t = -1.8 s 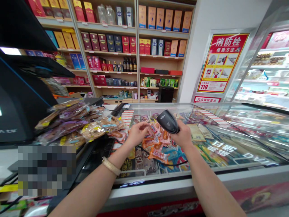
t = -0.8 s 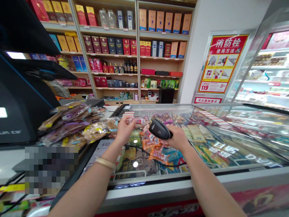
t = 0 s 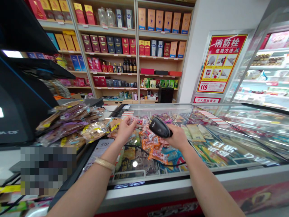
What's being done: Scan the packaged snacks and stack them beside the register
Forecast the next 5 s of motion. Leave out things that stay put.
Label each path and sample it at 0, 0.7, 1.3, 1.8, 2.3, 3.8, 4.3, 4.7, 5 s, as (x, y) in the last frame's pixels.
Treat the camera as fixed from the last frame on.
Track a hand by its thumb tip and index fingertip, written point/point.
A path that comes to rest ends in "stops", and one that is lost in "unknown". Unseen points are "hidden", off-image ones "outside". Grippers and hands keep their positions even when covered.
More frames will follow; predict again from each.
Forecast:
black handheld barcode scanner: (160, 127) (168, 122) (166, 124) (166, 124) (163, 126) (161, 127) stops
red and white sausage snack packet: (139, 122) (148, 125) hidden hidden hidden hidden hidden hidden hidden
clear snack packet with blue label: (115, 124) (115, 124) (117, 124) (127, 112) (129, 116) hidden hidden hidden hidden
clear snack packet with yellow label: hidden hidden hidden hidden (116, 126) hidden (120, 124) (129, 114) (139, 118)
left hand: (140, 119)/(137, 121) (142, 133)/(142, 121) (129, 136)/(133, 129) (124, 113)/(124, 116) (133, 124)/(135, 118) (130, 126)/(130, 118) (123, 129)/(124, 125) (127, 117)/(127, 115) (136, 122)/(135, 119)
right hand: (163, 136)/(162, 130) (168, 129)/(169, 127) (166, 130)/(167, 127) (166, 130)/(167, 127) (164, 133)/(164, 129) (163, 133)/(163, 131) (162, 134)/(162, 129) (161, 135)/(161, 130) (159, 136)/(161, 130)

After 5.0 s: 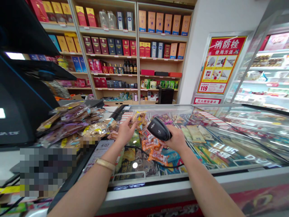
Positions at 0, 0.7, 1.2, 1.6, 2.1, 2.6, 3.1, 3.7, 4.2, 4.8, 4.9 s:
black handheld barcode scanner: (159, 130) (161, 128) (161, 128) (161, 128) (161, 129) (158, 132) (160, 129) (167, 125) (164, 125) (160, 129) (159, 130)
clear snack packet with yellow label: (139, 119) (143, 123) stops
small orange snack packet: (114, 135) (114, 135) (122, 137) (128, 125) (135, 126) (138, 126) (140, 124) (155, 134) (155, 134) hidden hidden
clear packet of brown snacks with yellow label: (96, 131) (96, 131) (96, 131) (96, 131) (96, 131) (96, 131) (96, 131) (96, 131) (97, 124) (138, 124) (140, 125)
left hand: (136, 123)/(135, 119) (142, 130)/(147, 124) (120, 138)/(123, 136) (131, 121)/(132, 120) (137, 121)/(139, 122) (141, 123)/(139, 124) (141, 122)/(140, 122) (136, 128)/(138, 120) (106, 132)/(108, 126) (133, 131)/(139, 126) (133, 136)/(140, 131)
right hand: (159, 138)/(161, 131) (163, 135)/(162, 130) (164, 136)/(162, 130) (164, 135)/(162, 130) (160, 137)/(161, 130) (160, 138)/(158, 131) (162, 135)/(162, 130) (166, 131)/(167, 129) (165, 131)/(166, 129) (162, 134)/(161, 129) (158, 136)/(160, 130)

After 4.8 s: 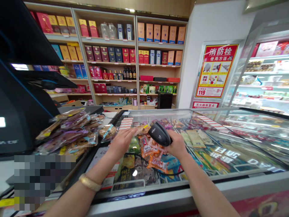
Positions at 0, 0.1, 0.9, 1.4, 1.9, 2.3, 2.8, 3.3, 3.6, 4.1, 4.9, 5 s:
black handheld barcode scanner: (160, 134) (158, 136) (159, 136) (157, 139) (155, 141) (161, 133) (160, 133) (159, 134) (159, 134) (158, 134) (155, 137) (156, 136)
clear packet of brown snacks with yellow label: (138, 130) (139, 131) (130, 133) (127, 127) (132, 127) (139, 128) (142, 128) (142, 128) (142, 128) (142, 128) hidden hidden
clear packet of brown snacks with blue label: (107, 132) (107, 132) (107, 132) (107, 132) (107, 132) (107, 132) (107, 132) (110, 128) (112, 127) (126, 121) (141, 127) (142, 127)
left hand: (132, 138)/(139, 132) (133, 142)/(140, 136) (129, 139)/(131, 134) (126, 135)/(129, 128) (129, 137)/(135, 130) (137, 132)/(139, 127) (129, 131)/(129, 120) (112, 136)/(116, 130) (111, 132)/(113, 132) (121, 124)/(120, 123) (137, 133)/(133, 131) (137, 131)/(133, 130)
right hand: (161, 140)/(161, 135) (158, 142)/(160, 136) (158, 143)/(160, 139) (160, 145)/(157, 140) (159, 147)/(155, 140) (164, 140)/(162, 135) (163, 139)/(162, 135) (162, 141)/(160, 135) stops

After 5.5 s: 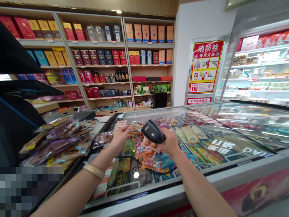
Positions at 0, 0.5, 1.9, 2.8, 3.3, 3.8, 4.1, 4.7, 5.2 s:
small purple snack packet: (103, 140) (104, 138) (125, 125) (131, 129) (134, 122) (138, 128) stops
clear snack packet with blue label and barcode: hidden hidden hidden hidden hidden hidden hidden (87, 139) (110, 128)
left hand: (132, 128)/(133, 127) (112, 138)/(102, 137) (124, 130)/(119, 126) (136, 133)/(131, 133) (133, 123)/(127, 119) (129, 129)/(128, 124) (103, 149)/(106, 138) (87, 146)/(90, 142) (113, 131)/(113, 128)
right hand: (156, 138)/(156, 134) (156, 139)/(154, 134) (152, 141)/(152, 134) (149, 143)/(153, 136) (157, 136)/(157, 132) (158, 136)/(158, 135) (156, 137)/(158, 135) (155, 140)/(155, 136) (154, 139)/(154, 137)

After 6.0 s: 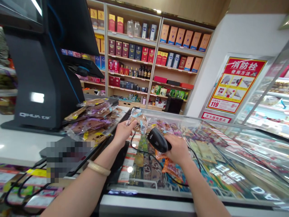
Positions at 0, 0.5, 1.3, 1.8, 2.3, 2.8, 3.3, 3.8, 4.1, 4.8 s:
black handheld barcode scanner: (159, 140) (159, 141) (179, 133) (177, 134) (175, 135) (163, 143) (156, 147) (179, 133) (178, 133) (174, 135)
clear snack packet with blue label and barcode: (140, 122) (142, 126) (159, 156) (160, 160) (160, 160) (160, 160) (160, 160) (160, 160) hidden hidden
clear snack packet with purple print: hidden hidden (85, 127) (85, 127) (89, 127) (125, 130) (130, 135) (156, 145) (161, 151) (153, 168)
tan snack packet with yellow label: (95, 137) (95, 137) (95, 137) (95, 137) (95, 137) (95, 137) (95, 137) (95, 137) (95, 137) (99, 132)
left hand: (137, 121)/(136, 126) (140, 122)/(137, 128) (153, 152)/(153, 143) (124, 121)/(124, 115) (102, 123)/(101, 119) (124, 123)/(119, 120) (130, 127)/(125, 122) (151, 140)/(148, 135) (150, 149)/(153, 135) (109, 138)/(104, 129)
right hand: (166, 147)/(161, 140) (164, 147)/(161, 141) (177, 138)/(180, 139) (175, 140)/(177, 139) (175, 142)/(175, 140) (167, 148)/(164, 142) (164, 153)/(159, 147) (177, 139)/(179, 139) (176, 139)/(178, 139) (175, 141)/(175, 138)

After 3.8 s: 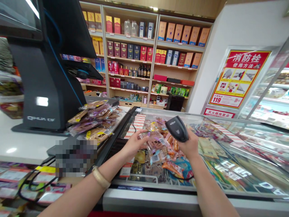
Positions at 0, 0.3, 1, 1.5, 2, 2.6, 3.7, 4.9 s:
black handheld barcode scanner: (177, 129) (177, 129) (173, 131) (172, 132) (166, 136) (160, 140) (175, 130) (170, 131)
clear snack packet with purple print: (154, 142) (160, 147) (152, 163) stops
tan snack packet with yellow label: (98, 135) (98, 135) (100, 132) (110, 134) (130, 132) (140, 134) (156, 141) (156, 141)
yellow-edged snack packet: hidden (94, 105) (94, 105) (94, 105) (94, 105) (94, 105) (102, 104) (127, 107)
left hand: (150, 137)/(148, 132) (150, 146)/(152, 133) (110, 137)/(105, 128) (117, 138)/(112, 127) (132, 136)/(137, 121) (138, 141)/(142, 122) (104, 108)/(106, 97) (121, 111)/(122, 109)
right hand: (176, 135)/(178, 135) (175, 135)/(177, 135) (174, 137)/(173, 134) (174, 138)/(172, 134) (169, 141)/(166, 137) (167, 144)/(163, 139) (175, 136)/(176, 136) (172, 138)/(171, 135)

